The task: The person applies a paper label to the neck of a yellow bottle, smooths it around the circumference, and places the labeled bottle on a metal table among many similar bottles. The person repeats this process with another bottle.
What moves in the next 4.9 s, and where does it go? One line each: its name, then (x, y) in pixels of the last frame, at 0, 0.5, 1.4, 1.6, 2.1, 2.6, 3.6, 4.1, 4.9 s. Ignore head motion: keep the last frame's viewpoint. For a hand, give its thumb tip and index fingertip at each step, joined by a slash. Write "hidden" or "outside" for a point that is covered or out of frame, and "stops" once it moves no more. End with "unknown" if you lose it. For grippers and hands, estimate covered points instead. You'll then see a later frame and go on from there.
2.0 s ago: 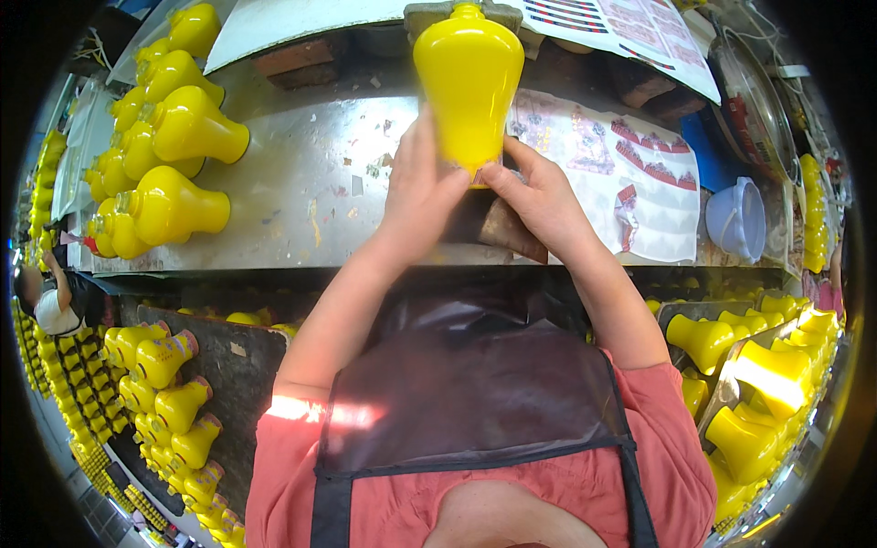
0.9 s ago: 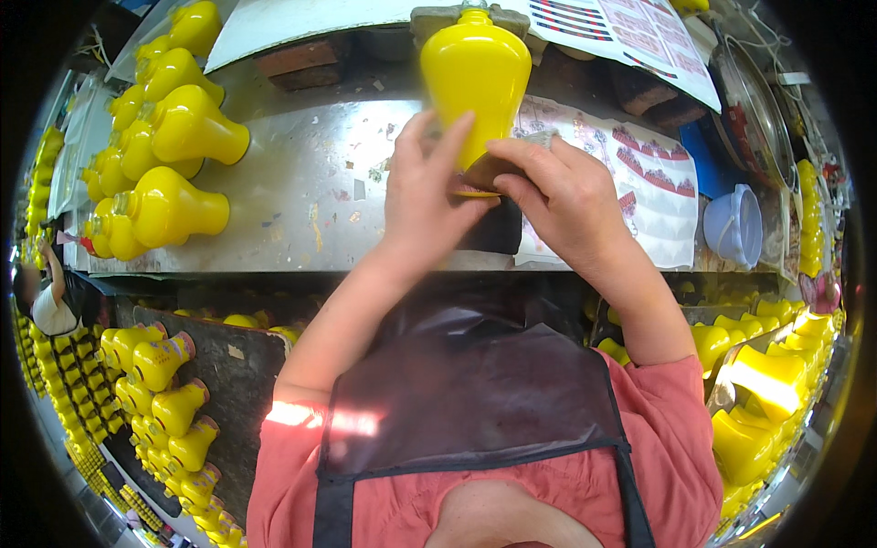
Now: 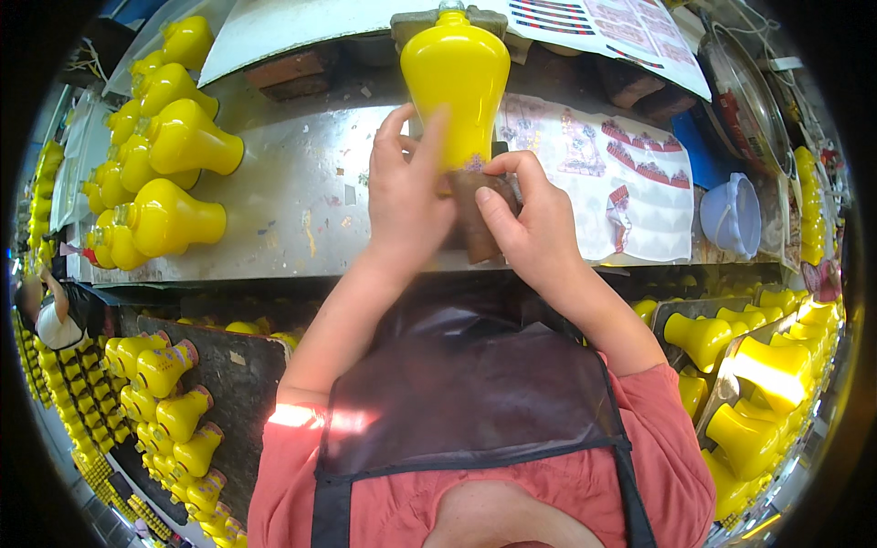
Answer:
yellow ceramic bottle: (456, 96) (456, 94) (458, 98) (456, 100) (457, 98) (457, 98) (454, 95) (438, 83) (454, 99)
flat brown scraper: (478, 214) (508, 204) (549, 179) (514, 235) (509, 239) (511, 238) (506, 136) (482, 111) (469, 180)
left hand: (450, 183)/(432, 109) (451, 180)/(426, 107) (469, 193)/(428, 113) (462, 190)/(418, 114) (453, 175)/(412, 114) (459, 184)/(418, 115) (464, 183)/(419, 107) (421, 155)/(417, 113) (453, 190)/(416, 121)
right hand: (493, 195)/(501, 175) (508, 177)/(516, 160) (523, 133)/(509, 134) (486, 164)/(484, 136) (470, 174)/(478, 137) (471, 181)/(482, 143) (507, 156)/(506, 122) (481, 136)/(491, 94) (484, 174)/(482, 152)

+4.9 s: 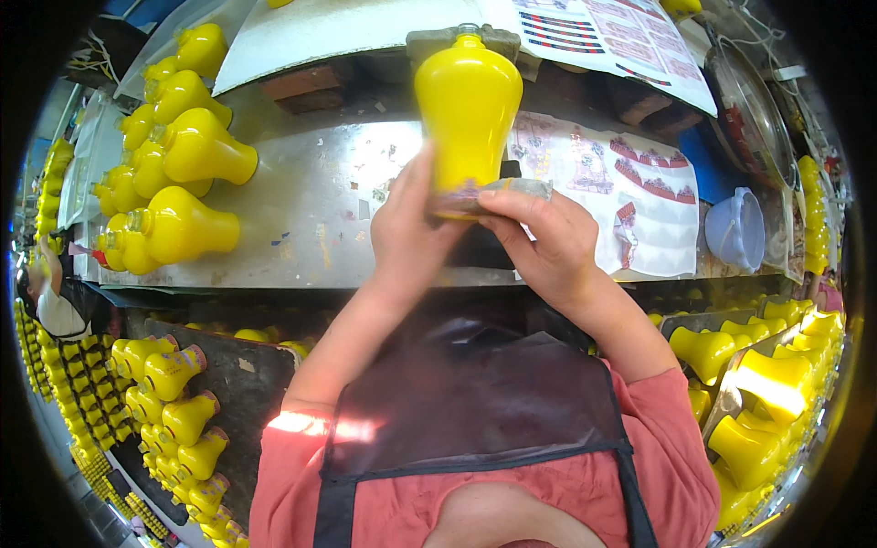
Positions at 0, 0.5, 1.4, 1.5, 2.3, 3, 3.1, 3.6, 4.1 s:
yellow ceramic bottle: (467, 118) (471, 121) (452, 98) (450, 97) (461, 110) (473, 112) (472, 110) (469, 114) (463, 125)
flat brown scraper: (482, 200) (512, 168) (494, 213) (486, 200) (524, 146) (468, 202) (490, 192) (609, 145) (673, 124)
left hand: (465, 207)/(431, 140) (476, 207)/(441, 133) (423, 167)/(403, 109) (393, 158)/(409, 111) (467, 192)/(426, 124) (466, 206)/(445, 138) (457, 208)/(443, 142) (465, 148)/(416, 80) (468, 148)/(436, 96)
right hand: (497, 194)/(496, 173) (515, 183)/(517, 156) (501, 188)/(502, 165) (497, 183)/(503, 158) (520, 155)/(535, 118) (477, 253)/(460, 238) (474, 251)/(460, 234) (518, 180)/(514, 153) (678, 85)/(674, 85)

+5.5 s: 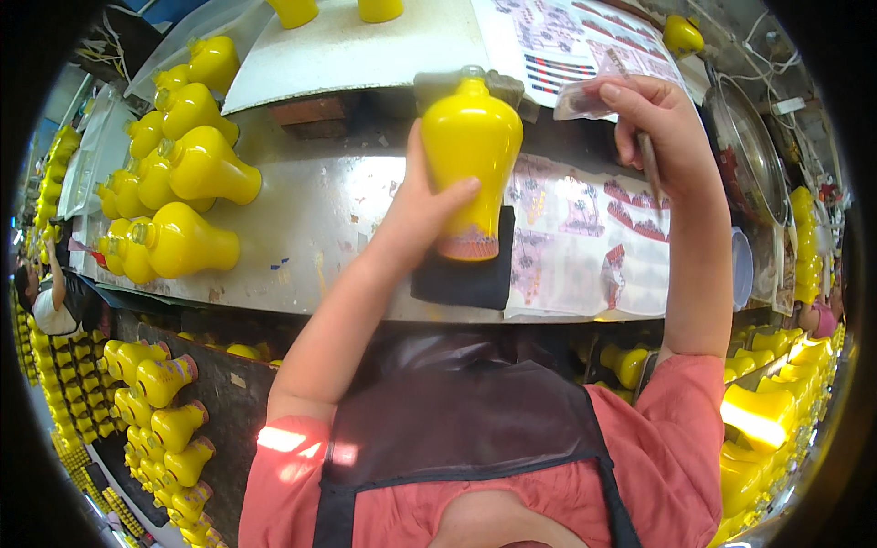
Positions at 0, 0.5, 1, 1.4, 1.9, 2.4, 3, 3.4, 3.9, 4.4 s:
flat brown scraper: (650, 167) (593, 193) (532, 222) (523, 223) (524, 217) (521, 256) (519, 244) (514, 234) (525, 241) (515, 262)
label decal with Chinese characters: (580, 100) (483, 147) (482, 151) (483, 155) (472, 151) (488, 158) stops
left hand: (479, 183)/(434, 119) (482, 136)/(449, 96) (476, 179)/(417, 120) (478, 189)/(458, 111) (485, 188)/(448, 109) (450, 200)/(420, 136) (475, 190)/(432, 110) (478, 183)/(471, 109) (462, 188)/(428, 111) (459, 196)/(423, 136)
right hand: (600, 94)/(581, 97) (507, 213)/(479, 182) (503, 172)/(489, 130) (498, 160)/(480, 114) (492, 159)/(469, 106) (501, 201)/(530, 133) (500, 179)/(524, 113) (488, 173)/(484, 114) (494, 184)/(517, 108) (491, 194)/(525, 133)

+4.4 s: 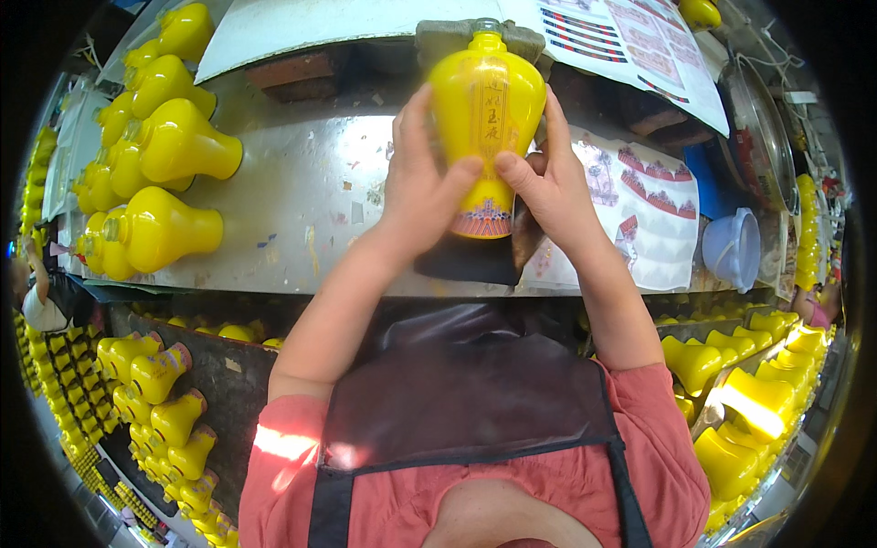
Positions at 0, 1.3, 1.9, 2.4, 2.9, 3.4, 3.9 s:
flat brown scraper: (528, 233) (526, 234) (540, 209) (531, 198) (545, 171) (561, 183) (525, 231)
left hand: (467, 159)/(424, 92) (471, 156)/(419, 87) (482, 149)/(457, 72) (499, 145)/(485, 73) (496, 147)/(476, 67) (479, 148)/(436, 65) (460, 159)/(420, 93)
right hand: (504, 158)/(539, 92) (508, 150)/(536, 99) (512, 118)/(535, 64) (510, 100)/(524, 67) (510, 64)/(523, 65) (536, 80)/(527, 66) (504, 157)/(538, 92)

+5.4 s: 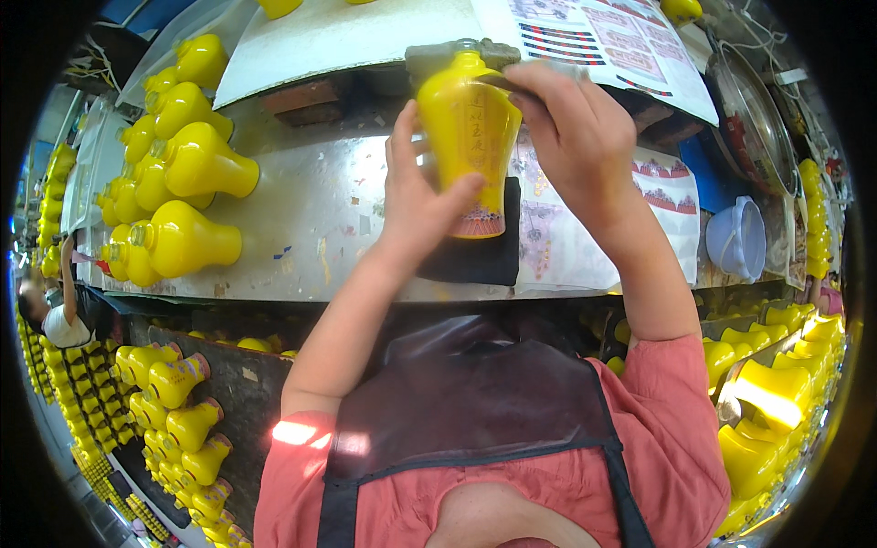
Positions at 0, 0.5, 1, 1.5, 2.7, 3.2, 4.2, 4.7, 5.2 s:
yellow ceramic bottle: (470, 140) (469, 136) (468, 122) (473, 120) (469, 142) stops
flat brown scraper: (504, 85) (517, 148) (514, 201) (538, 201) (527, 238) (522, 237) (524, 234) stops
label decal with Chinese characters: (476, 129) (472, 120) (470, 110) (477, 106) (472, 132) (483, 135) (470, 128) stops
left hand: (466, 172)/(413, 107) (449, 155)/(412, 109) (449, 146)/(425, 107) (445, 136)/(428, 99) (453, 158)/(408, 110) (479, 166)/(489, 104) (488, 175)/(418, 93) (475, 175)/(407, 100) (436, 159)/(414, 112)
right hand: (521, 120)/(505, 94) (522, 144)/(527, 121) (490, 136)/(481, 146) (498, 150)/(510, 116) (493, 176)/(507, 118) (488, 168)/(513, 107) (497, 162)/(511, 106) (499, 171)/(515, 111) (503, 166)/(515, 114)

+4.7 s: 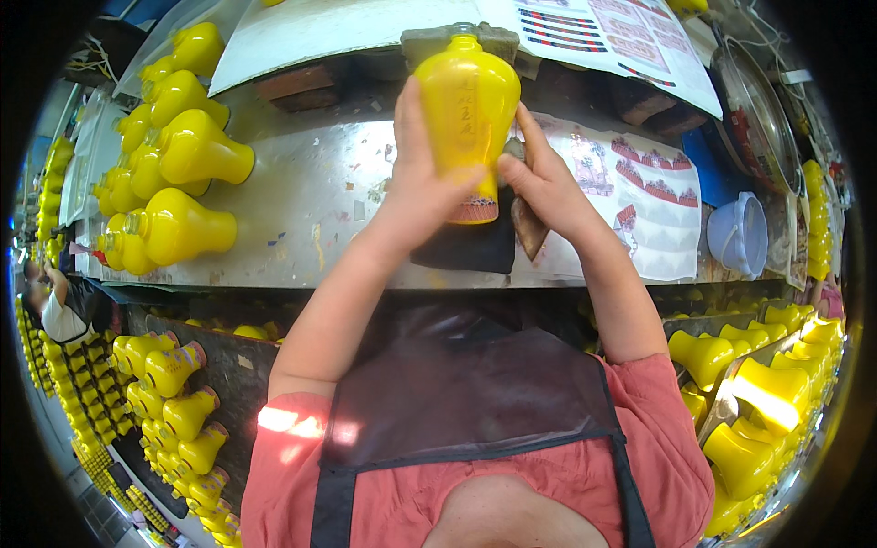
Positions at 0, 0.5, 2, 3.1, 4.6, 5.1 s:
flat brown scraper: (529, 226) (526, 224) (485, 80) (507, 172) (539, 98) (466, 61)
label decal with Chinese characters: (466, 112) (471, 111) (476, 117) (482, 107) (489, 117) (489, 119)
left hand: (471, 160)/(403, 84) (431, 144)/(410, 97) (473, 114)/(433, 56) (451, 60)/(450, 60) (458, 72)/(456, 60) (442, 79)/(437, 50)
right hand: (496, 156)/(513, 97) (500, 151)/(514, 100) (502, 84)/(498, 46) (482, 121)/(485, 64) (540, 92)/(535, 66) (473, 54)/(455, 27)

